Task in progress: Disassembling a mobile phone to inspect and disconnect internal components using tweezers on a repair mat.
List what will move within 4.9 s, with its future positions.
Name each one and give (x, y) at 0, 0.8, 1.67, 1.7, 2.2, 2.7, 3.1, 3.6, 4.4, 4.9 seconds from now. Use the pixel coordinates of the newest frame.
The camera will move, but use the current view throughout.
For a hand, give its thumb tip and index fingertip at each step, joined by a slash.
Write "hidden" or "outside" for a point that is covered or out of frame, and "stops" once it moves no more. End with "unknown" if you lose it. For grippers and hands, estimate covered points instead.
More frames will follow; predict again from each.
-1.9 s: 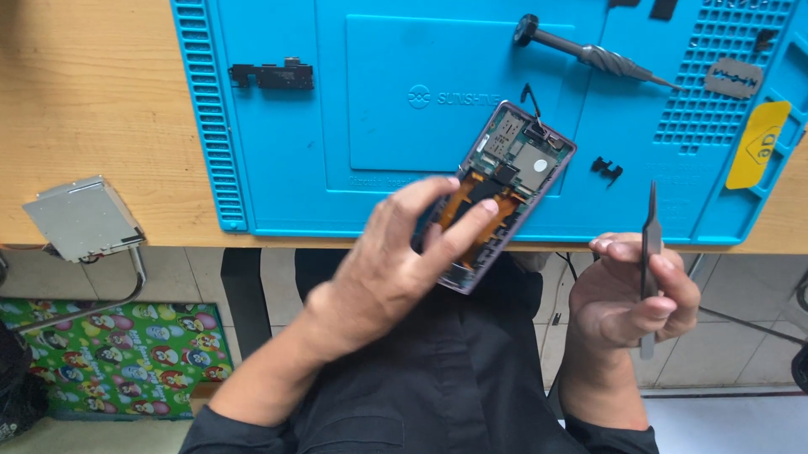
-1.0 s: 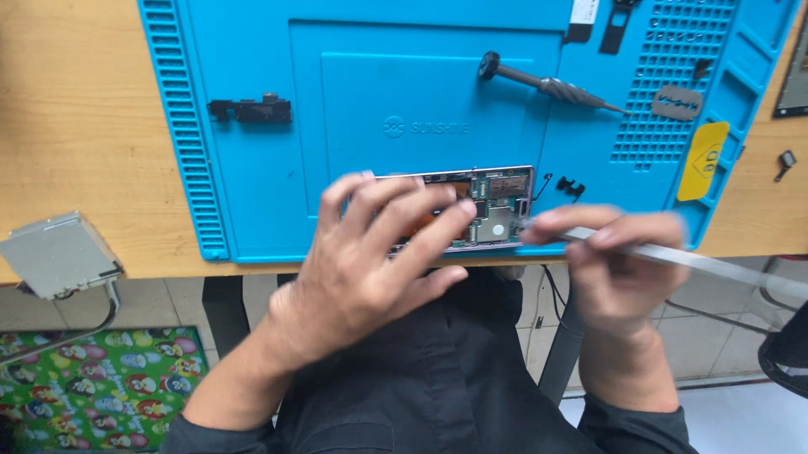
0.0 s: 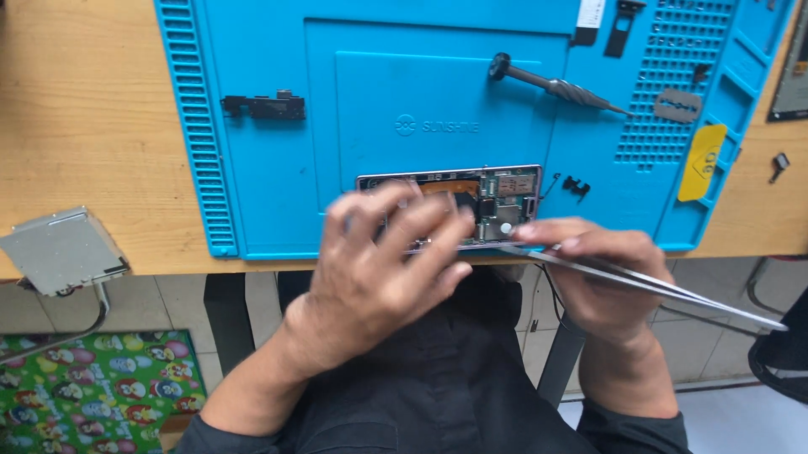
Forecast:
metal tweezers: (638, 282) (625, 215) (609, 174) (610, 174) (610, 153) (605, 178) (611, 118) (656, 138) (730, 192) outside
green phone motherboard with metal shields: (508, 204) (498, 209) (502, 207) (502, 207) (504, 210) (504, 209) (507, 215) (512, 217) (519, 223) (629, 227)
small black flex cable assembly: (547, 192) hidden hidden hidden hidden hidden (543, 190) (553, 203) (568, 212) (561, 215)
left hand: (468, 259)/(460, 216) (455, 246)/(434, 164) (451, 245)/(434, 165) (451, 246)/(435, 166) (454, 247)/(443, 172) (454, 248)/(444, 170) (484, 230)/(473, 165) (508, 194)/(504, 170) (527, 273)/(515, 176) (615, 242)/(632, 191)
right hand: (548, 262)/(557, 249) (532, 194)/(529, 185) (534, 181)/(530, 167) (534, 179)/(531, 167) (536, 171)/(534, 161) (531, 180)/(526, 170) (539, 159)/(535, 146) (603, 149)/(605, 133) (702, 186)/(726, 174) (784, 217)/(790, 199)

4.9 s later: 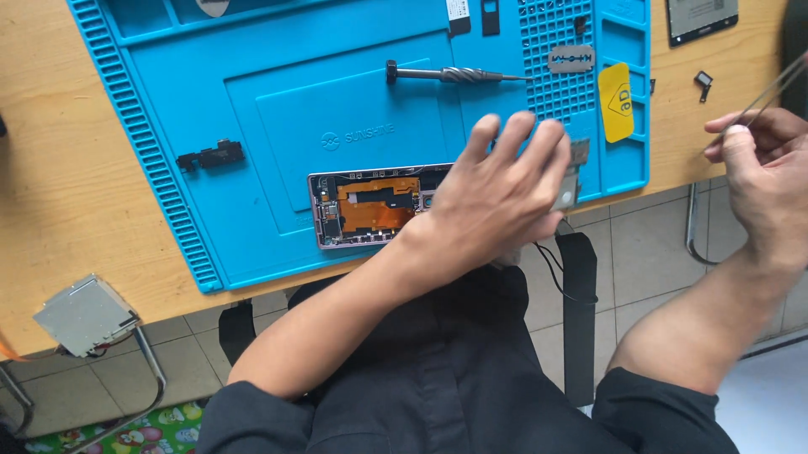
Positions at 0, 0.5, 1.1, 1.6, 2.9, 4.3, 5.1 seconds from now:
opened purple phone chassis: (391, 206) (407, 201) (406, 202) (420, 208) (402, 185) (390, 183) (379, 182)
metal tweezers: (770, 96) (778, 94) (638, 201) (552, 167) (514, 175) (499, 117) (500, 144)
green phone motherboard with metal shields: (568, 174) (580, 140) stops
small black flex cable assembly: (484, 176) (485, 182) (430, 132) (414, 128) (411, 125) (406, 124) (402, 125)
left hand: (552, 190)/(545, 138) (402, 251)/(401, 159) (433, 303)/(401, 213) (441, 287)/(412, 223) (402, 105)/(397, 108) (385, 101)/(383, 112) (382, 95)/(385, 114)
right hand: (735, 127)/(733, 109) (754, 128)/(768, 105) (614, 193)/(629, 179) (496, 154)/(495, 132) (466, 163)/(464, 154) (467, 129)/(465, 124) (461, 144)/(454, 143)

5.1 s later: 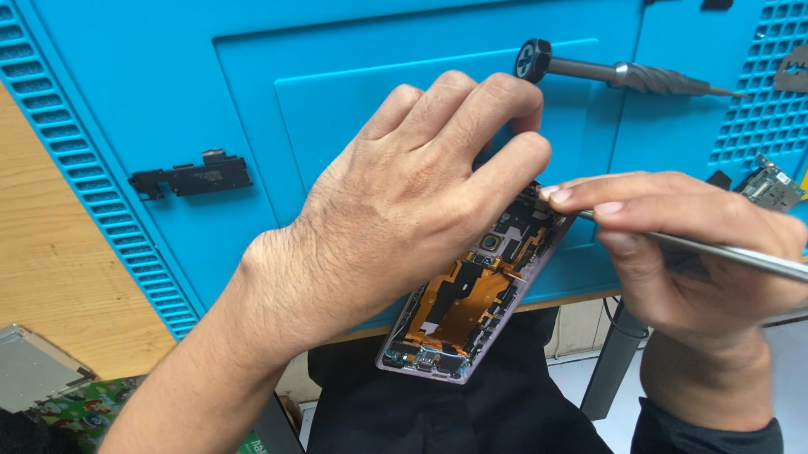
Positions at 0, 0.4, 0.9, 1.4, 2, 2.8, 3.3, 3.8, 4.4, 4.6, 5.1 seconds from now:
metal tweezers: (694, 247) (691, 238) (683, 137) (693, 318) (709, 211) (691, 341) (692, 343) (708, 271) (723, 194) (765, 224) outside
small black flex cable assembly: (533, 190) (534, 192) (536, 190) (541, 192) (542, 187) (541, 194) (545, 197) (545, 197) (547, 185) (520, 154) (546, 182)
left hand: (502, 126)/(504, 163) (490, 122)/(505, 160) (493, 120)/(505, 158) (498, 123)/(516, 152) (493, 123)/(521, 152) (522, 123)/(625, 93) (533, 131)/(628, 95) (533, 123)/(635, 92) (521, 140)/(599, 111) (481, 177)/(531, 174) (534, 171)/(516, 179)
right hand: (607, 217)/(596, 213) (604, 207)/(597, 201) (613, 158)/(600, 150) (599, 252)/(595, 240) (630, 200)/(620, 188) (591, 269)/(594, 255) (596, 266)/(599, 250) (611, 218)/(598, 218) (626, 182)/(615, 171) (734, 210)/(688, 192) (803, 227)/(726, 191)

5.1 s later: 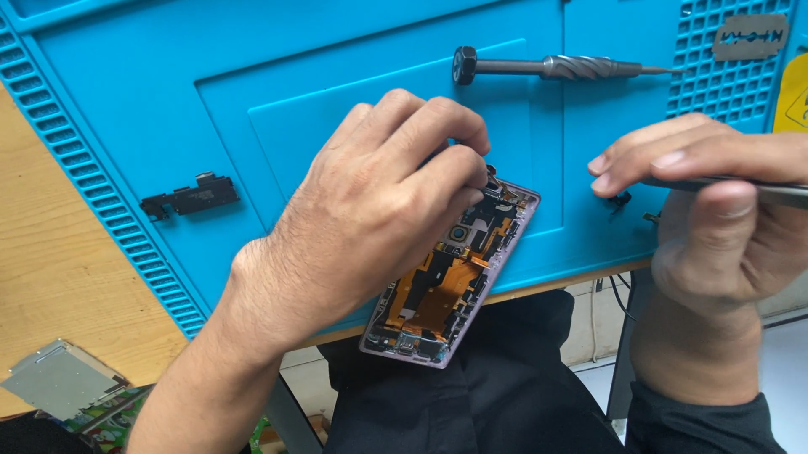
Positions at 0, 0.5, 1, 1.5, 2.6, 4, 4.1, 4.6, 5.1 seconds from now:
opened purple phone chassis: (448, 265) (448, 267) (433, 284) stops
metal tweezers: (732, 188) (614, 252) (606, 97) (641, 309) hidden hidden hidden hidden hidden
small black flex cable assembly: (490, 175) (496, 171) (513, 230) (537, 314) outside outside outside outside outside
left hand: (479, 166)/(462, 175) (488, 172)/(465, 174) (480, 177)/(463, 170) (523, 384)/(511, 367) outside outside outside outside outside
right hand: (724, 190)/(663, 165) (591, 199)/(573, 179) (640, 128)/(645, 98) (595, 341)/(553, 288) outside outside outside outside outside

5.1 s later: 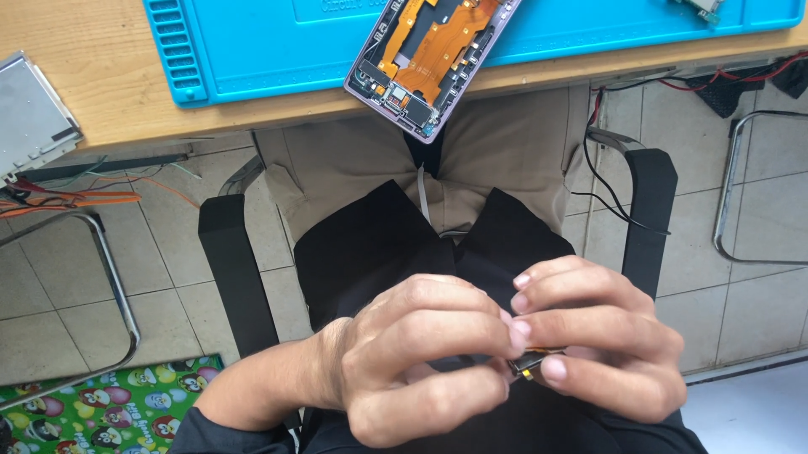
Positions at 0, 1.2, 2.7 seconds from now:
left hand: (500, 363)/(497, 371) (522, 365)/(507, 379) (505, 353)/(510, 311)
right hand: (550, 361)/(552, 364) (548, 381)/(558, 378) (552, 362)/(559, 346)

